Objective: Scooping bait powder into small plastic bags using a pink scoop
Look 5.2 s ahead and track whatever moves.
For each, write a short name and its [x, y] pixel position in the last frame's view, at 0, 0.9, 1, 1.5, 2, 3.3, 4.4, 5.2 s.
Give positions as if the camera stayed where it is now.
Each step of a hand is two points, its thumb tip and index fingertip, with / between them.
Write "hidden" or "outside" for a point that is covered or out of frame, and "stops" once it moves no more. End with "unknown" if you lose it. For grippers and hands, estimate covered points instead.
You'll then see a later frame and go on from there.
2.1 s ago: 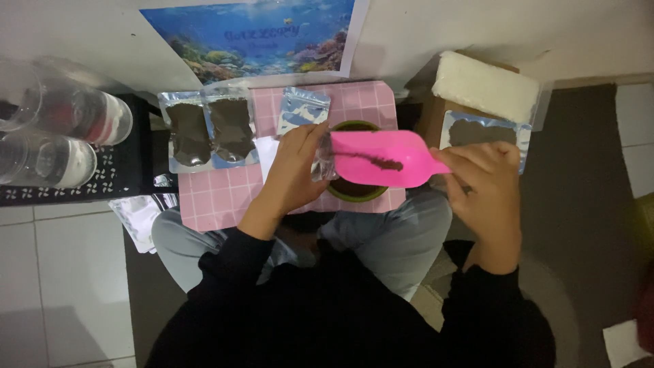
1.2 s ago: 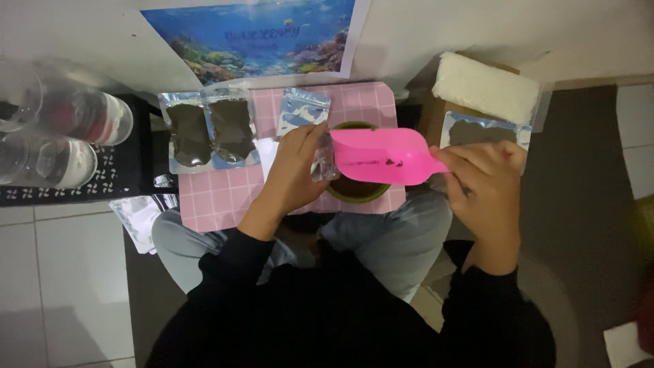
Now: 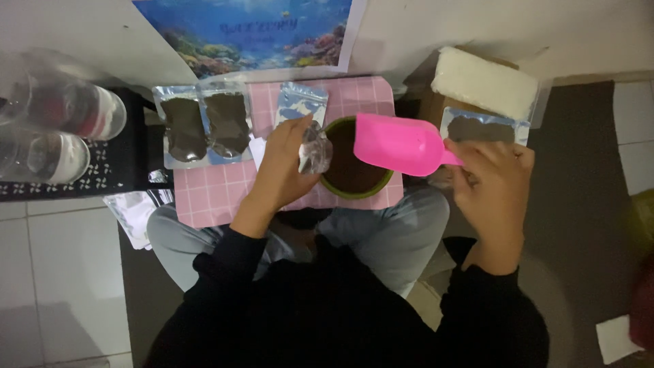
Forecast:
pink plastic scoop: [402, 144] [373, 156] [376, 157] [388, 162] [395, 153] [380, 147] [381, 147] [378, 153]
right hand: [454, 161]/[445, 146] [404, 171]/[398, 157] [408, 176]/[404, 160] [423, 187]/[426, 170] [424, 185]/[434, 171] [430, 156]/[428, 146] [435, 154]/[429, 146] [435, 162]/[428, 154]

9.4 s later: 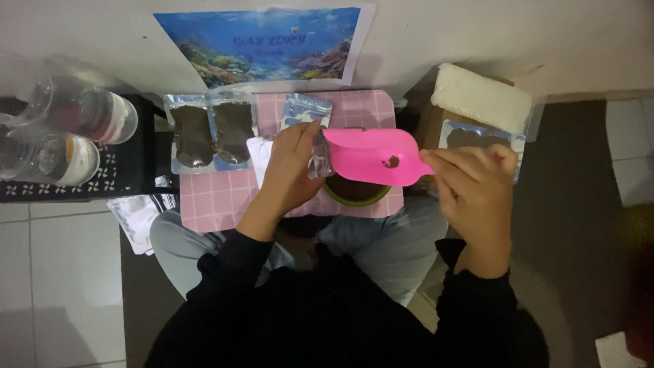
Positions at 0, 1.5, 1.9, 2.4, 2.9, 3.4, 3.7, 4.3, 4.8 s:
pink plastic scoop: [376, 156] [378, 155] [408, 148] [387, 168] [374, 166] [390, 169] [393, 165] [413, 146] [392, 152]
left hand: [326, 164]/[321, 120] [326, 174]/[321, 124] [323, 169]/[311, 122] [318, 174]/[306, 127] [320, 177]/[308, 127] [321, 173]/[308, 124] [320, 174]/[309, 124] [322, 177]/[315, 124] [323, 177]/[320, 127]
right hand: [437, 163]/[418, 158] [440, 168]/[425, 157] [461, 180]/[457, 151] [424, 182]/[417, 166] [406, 176]/[399, 163] [424, 186]/[427, 173] [420, 190]/[431, 177] [444, 173]/[456, 163] [435, 167]/[442, 157]

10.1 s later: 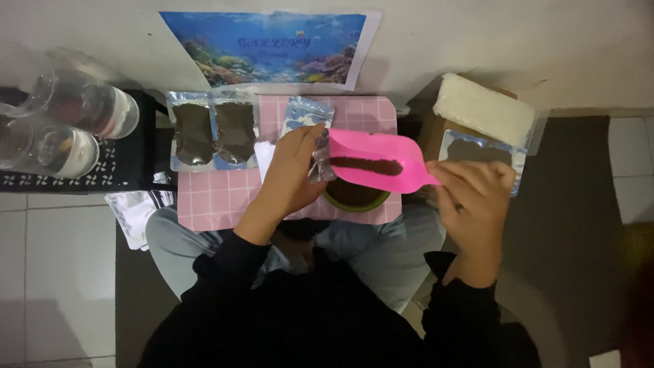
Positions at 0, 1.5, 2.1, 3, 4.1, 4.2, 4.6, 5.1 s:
left hand: [326, 178]/[324, 124] [331, 178]/[326, 126] [330, 179]/[329, 126] [329, 179]/[328, 125] [336, 176]/[330, 125] [337, 176]/[330, 127] [336, 172]/[328, 127] [337, 170]/[329, 126]
right hand: [434, 178]/[426, 170] [443, 172]/[429, 169] [444, 173]/[433, 169] [445, 173]/[430, 170] [444, 167]/[429, 165] [444, 165]/[429, 169] [448, 166]/[428, 167] [440, 164]/[426, 161]

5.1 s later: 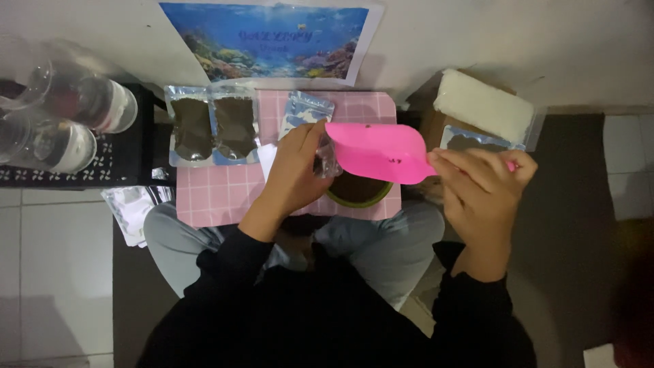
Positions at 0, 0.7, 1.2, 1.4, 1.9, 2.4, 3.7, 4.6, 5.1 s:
pink plastic scoop: [381, 153] [391, 150] [394, 169] [384, 168] [370, 164] [387, 166] [399, 150] [384, 154] [383, 156]
left hand: [338, 166]/[329, 121] [330, 175]/[325, 122] [323, 175]/[313, 120] [324, 175]/[312, 122] [323, 177]/[312, 124] [325, 172]/[313, 123] [325, 171]/[322, 125] [328, 176]/[324, 122] [323, 178]/[322, 123]
right hand: [442, 160]/[427, 156] [454, 165]/[444, 160] [435, 184]/[425, 167] [423, 181]/[413, 165] [403, 176]/[397, 160] [421, 186]/[422, 171] [438, 171]/[448, 159] [437, 170]/[435, 161] [438, 170]/[434, 163]

